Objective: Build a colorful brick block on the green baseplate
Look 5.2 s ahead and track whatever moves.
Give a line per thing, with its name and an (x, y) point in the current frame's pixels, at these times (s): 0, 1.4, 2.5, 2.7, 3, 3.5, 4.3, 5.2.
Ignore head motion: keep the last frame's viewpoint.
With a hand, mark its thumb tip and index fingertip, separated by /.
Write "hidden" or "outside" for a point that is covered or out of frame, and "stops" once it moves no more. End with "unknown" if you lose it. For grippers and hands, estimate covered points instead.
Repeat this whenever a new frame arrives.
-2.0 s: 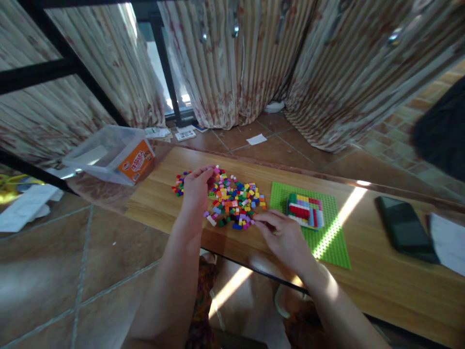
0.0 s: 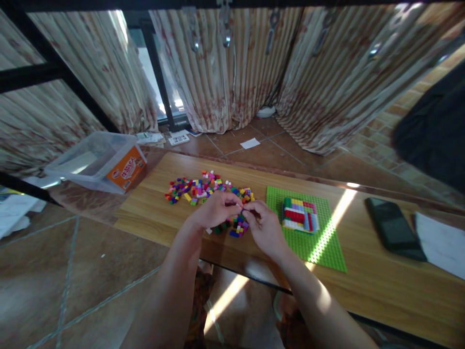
left hand: (245, 210)/(244, 214) (244, 209)/(242, 209) (282, 217)/(284, 212) (283, 220)/(283, 210) (286, 221)/(287, 213) (286, 221)/(287, 214) (251, 194)/(253, 189) (187, 202)/(189, 196)
right hand: (246, 213)/(241, 213) (245, 215)/(238, 214) (330, 231)/(325, 234) (321, 231)/(317, 234) (316, 228)/(316, 232) (315, 228)/(321, 235) (322, 206)/(320, 209) (295, 211)/(296, 206)

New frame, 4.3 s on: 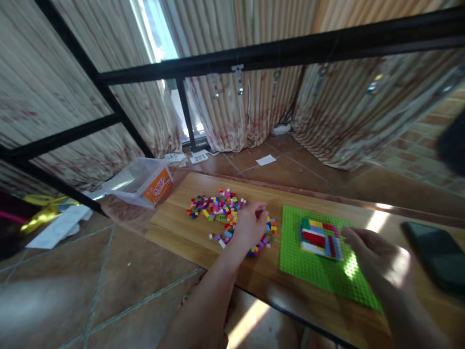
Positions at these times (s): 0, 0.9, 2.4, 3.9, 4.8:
left hand: (265, 213)/(268, 207) (206, 217)/(207, 212) (319, 241)/(326, 242) (311, 240)/(315, 234) (233, 221)/(238, 217)
right hand: (343, 229)/(342, 231) (313, 232)/(315, 226) (353, 228)/(343, 227) (321, 237)/(331, 227) (326, 234)/(331, 228)

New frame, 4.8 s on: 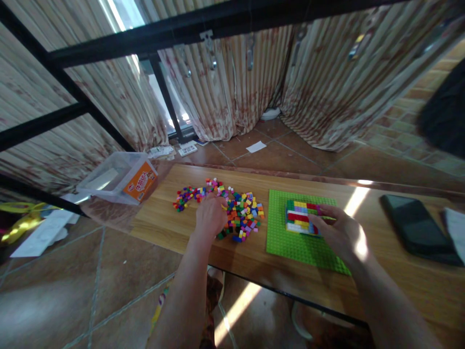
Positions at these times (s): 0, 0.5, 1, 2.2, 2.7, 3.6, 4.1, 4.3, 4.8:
yellow brick: hidden hidden hidden (249, 205) (250, 205) (252, 206) (300, 207) (301, 222) (301, 222)
white brick: hidden hidden hidden hidden (255, 214) (252, 220) (261, 225) (276, 242) (285, 248)
left hand: (220, 210)/(226, 206) (223, 211)/(227, 205) (224, 210)/(228, 207) (251, 201)/(247, 204) (257, 211)/(258, 207) (254, 213)/(250, 199) (267, 220)/(271, 212) (280, 234)/(289, 225) (289, 239)/(297, 225)
right hand: (310, 214)/(315, 209) (308, 213)/(313, 208) (309, 214)/(313, 207) (251, 207)/(249, 210) (255, 203)/(253, 205) (250, 208)/(248, 212) (304, 213)/(296, 210) (310, 224)/(302, 224) (307, 224)/(305, 226)

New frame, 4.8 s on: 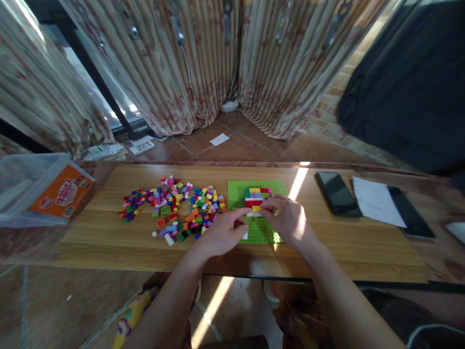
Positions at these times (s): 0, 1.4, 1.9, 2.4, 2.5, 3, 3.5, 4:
white brick: (245, 236) (245, 213) (252, 213) (254, 214) (254, 213) (259, 213) stops
left hand: (247, 227)/(254, 212) (248, 214)/(250, 205) (245, 214)/(250, 212) (249, 217)/(255, 214) (250, 218)/(255, 213) (253, 222)/(254, 214) (251, 224)/(254, 213) (249, 222)/(253, 212)
right hand: (262, 209)/(260, 211) (260, 209)/(258, 209) (265, 212)/(262, 216) (263, 212)/(261, 215) (264, 212)/(263, 214) (273, 201)/(278, 199) (262, 206)/(275, 194) (268, 201)/(276, 194)

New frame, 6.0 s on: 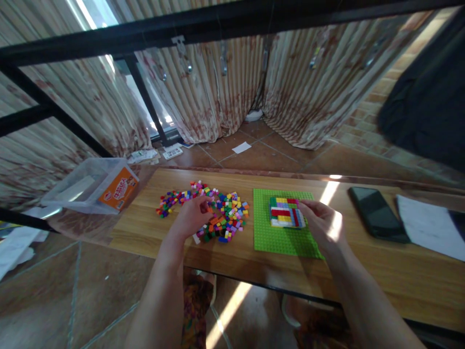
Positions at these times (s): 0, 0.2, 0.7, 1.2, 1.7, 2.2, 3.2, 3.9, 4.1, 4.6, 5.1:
orange brick: (204, 208) (202, 206) (271, 217) (277, 216) stops
dark green brick: hidden hidden hidden hidden hidden hidden hidden (204, 240) (206, 240) (210, 227) (238, 206)
left hand: (211, 214)/(213, 203) (216, 212)/(216, 200) (274, 220)/(280, 220) (277, 217)/(282, 220) (277, 217)/(278, 216) (270, 215)/(276, 216) (191, 193)/(193, 192) (185, 192)/(188, 192) (183, 192)/(185, 191) (193, 192)/(194, 192) (238, 208)/(242, 202)
right hand: (297, 204)/(297, 203) (299, 202)/(297, 202) (298, 204)/(295, 204) (297, 209)/(294, 206) (293, 213)/(294, 205) (294, 210)/(296, 206) (251, 222)/(249, 216) (201, 244)/(201, 237) (210, 243)/(204, 236) (210, 230)/(205, 227) (241, 207)/(240, 202)

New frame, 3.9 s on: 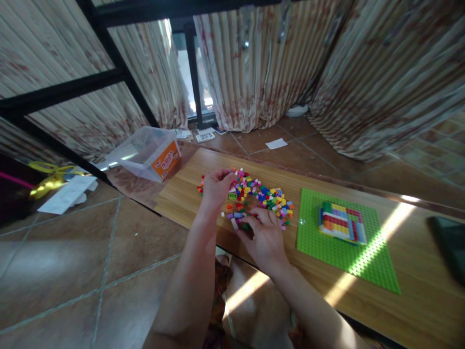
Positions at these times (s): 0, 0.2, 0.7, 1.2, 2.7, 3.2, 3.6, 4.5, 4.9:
dark green brick: (244, 226) (245, 227) (256, 215) (296, 201) (334, 218) (336, 213) (347, 213) (348, 211) (331, 216)
red brick: hidden hidden hidden hidden hidden (243, 171) (248, 171) (331, 201) (327, 208)
left hand: (238, 174)/(238, 174) (235, 173)/(236, 173) (247, 175)/(245, 176) (297, 204)/(300, 198) (248, 218)/(250, 221) (243, 175)/(244, 174) (246, 174)/(247, 177) (341, 204)/(327, 201) (339, 211)/(327, 208)
right hand: (241, 229)/(240, 223) (249, 231)/(244, 223) (256, 218)/(250, 214) (304, 203)/(299, 197) (339, 222)/(334, 216) (339, 216)/(332, 211) (352, 216)/(342, 212) (352, 210)/(341, 215) (330, 213)/(325, 217)

